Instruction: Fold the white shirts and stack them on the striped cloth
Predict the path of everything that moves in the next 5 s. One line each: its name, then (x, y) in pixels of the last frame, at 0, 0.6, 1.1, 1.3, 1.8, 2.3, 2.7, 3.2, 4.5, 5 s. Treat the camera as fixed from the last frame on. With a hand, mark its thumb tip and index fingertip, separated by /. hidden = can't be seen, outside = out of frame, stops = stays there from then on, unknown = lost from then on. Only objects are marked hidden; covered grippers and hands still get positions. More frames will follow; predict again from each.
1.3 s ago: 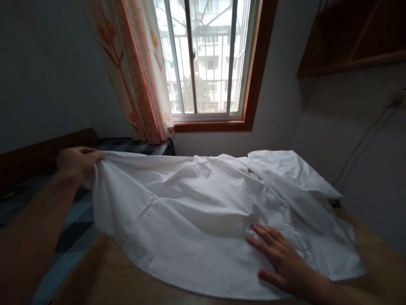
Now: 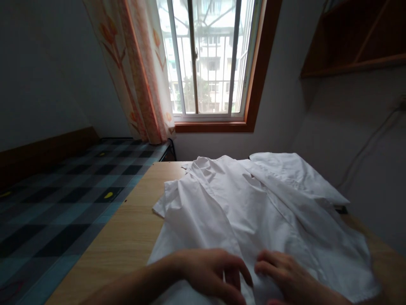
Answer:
white button-up shirt: (244, 229) (241, 221) (243, 229) (244, 230) (239, 219) (235, 210) (238, 215) (239, 223) hidden (239, 226)
left hand: (237, 284)/(245, 268) (178, 194)/(174, 194) (109, 161)/(105, 158) (90, 186)/(88, 189) unknown
right hand: outside/(258, 275) (195, 196)/(196, 181) (216, 186)/(213, 184) (213, 183)/(211, 187) (203, 192)/(199, 191) (205, 189)/(203, 182) (210, 195)/(209, 180) (217, 235)/(214, 208) unknown

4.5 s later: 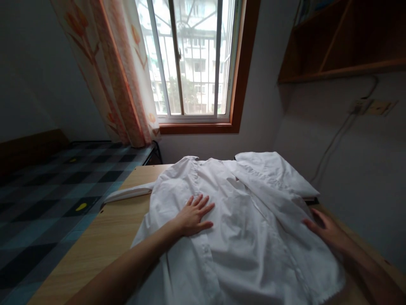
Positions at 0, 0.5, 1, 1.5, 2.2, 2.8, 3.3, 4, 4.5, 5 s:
white button-up shirt: hidden (227, 227) (202, 231) (202, 229) (201, 230) (201, 231) (203, 230) (203, 228) (200, 222) (201, 225)
left hand: (213, 225)/(215, 206) (212, 225)/(214, 207) (196, 197)/(196, 187) (192, 212)/(202, 190) (216, 210)/(213, 193) (215, 208)/(213, 191) (216, 210)/(213, 193) (216, 211)/(214, 196) (201, 193)/(195, 184) (209, 204)/(211, 197)

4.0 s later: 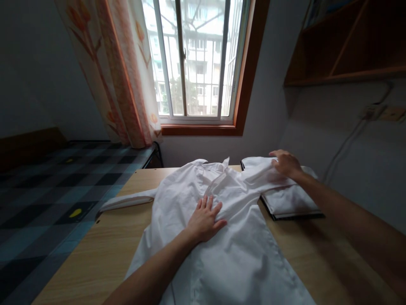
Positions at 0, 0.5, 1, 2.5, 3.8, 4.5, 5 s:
white button-up shirt: (209, 239) (207, 233) (206, 235) (209, 231) (216, 234) (210, 238) (213, 242)
left hand: (226, 222)/(222, 204) (209, 200)/(201, 190) (218, 214)/(219, 205) (179, 193)/(178, 183) (208, 165)/(203, 165) (183, 172)/(182, 169) (181, 194)/(175, 193)
right hand: (272, 162)/(269, 157) (220, 162)/(222, 161) (199, 177)/(199, 172) (226, 206)/(224, 202) (226, 198)/(230, 196) (228, 188)/(234, 183) (245, 187)/(243, 184)

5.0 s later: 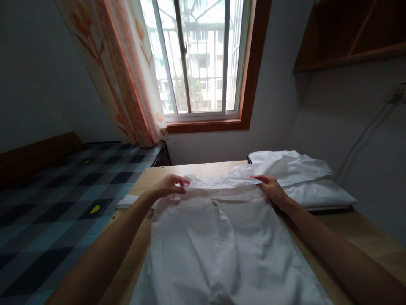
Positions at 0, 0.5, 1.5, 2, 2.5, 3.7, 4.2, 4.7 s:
white button-up shirt: (221, 237) (220, 238) (220, 243) (218, 229) (212, 222) (215, 219) (214, 218) (211, 217)
left hand: (187, 191)/(182, 190) (182, 179)/(179, 179) (193, 189)/(192, 188) (179, 161)/(179, 160) (201, 162)/(197, 155) (196, 166)/(196, 168) (190, 153)/(187, 150) (192, 172)/(196, 172)
right hand: (252, 182)/(250, 180) (247, 175)/(248, 172) (250, 190)/(254, 190) (250, 148)/(250, 146) (212, 169)/(212, 159) (223, 169)/(218, 169) (222, 160)/(218, 155) (219, 166)/(218, 162)

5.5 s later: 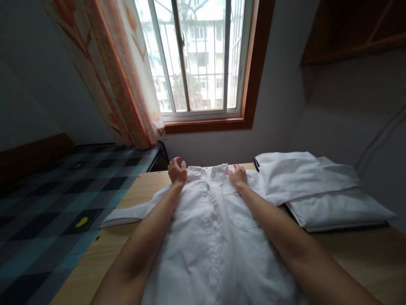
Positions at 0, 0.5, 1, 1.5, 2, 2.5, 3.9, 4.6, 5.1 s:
left hand: (184, 163)/(181, 159) (228, 172)/(227, 174) unknown
right hand: (231, 171)/(233, 166) (236, 171)/(230, 165) (227, 167)/(224, 170) (225, 163)/(223, 158) (224, 174)/(224, 167) (198, 177)/(197, 178) (216, 184)/(213, 179) (208, 173)/(212, 168) (214, 175)/(214, 177)

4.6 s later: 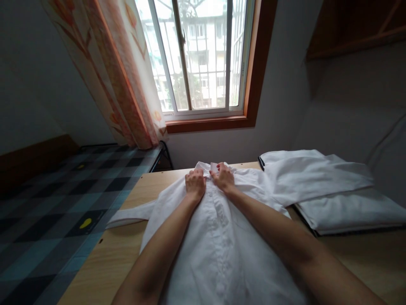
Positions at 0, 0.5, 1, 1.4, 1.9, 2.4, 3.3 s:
left hand: (204, 176)/(203, 173) (202, 169)/(196, 161) (211, 175)/(209, 176) (211, 175)/(209, 176) (209, 172)/(210, 174) (210, 174)/(212, 175) (213, 173)/(215, 174)
right hand: (211, 171)/(216, 166) (218, 174)/(218, 175) (223, 170)/(222, 173) (221, 171)/(221, 173) (214, 171)/(213, 173) (215, 172)/(214, 176) (215, 175)/(214, 177)

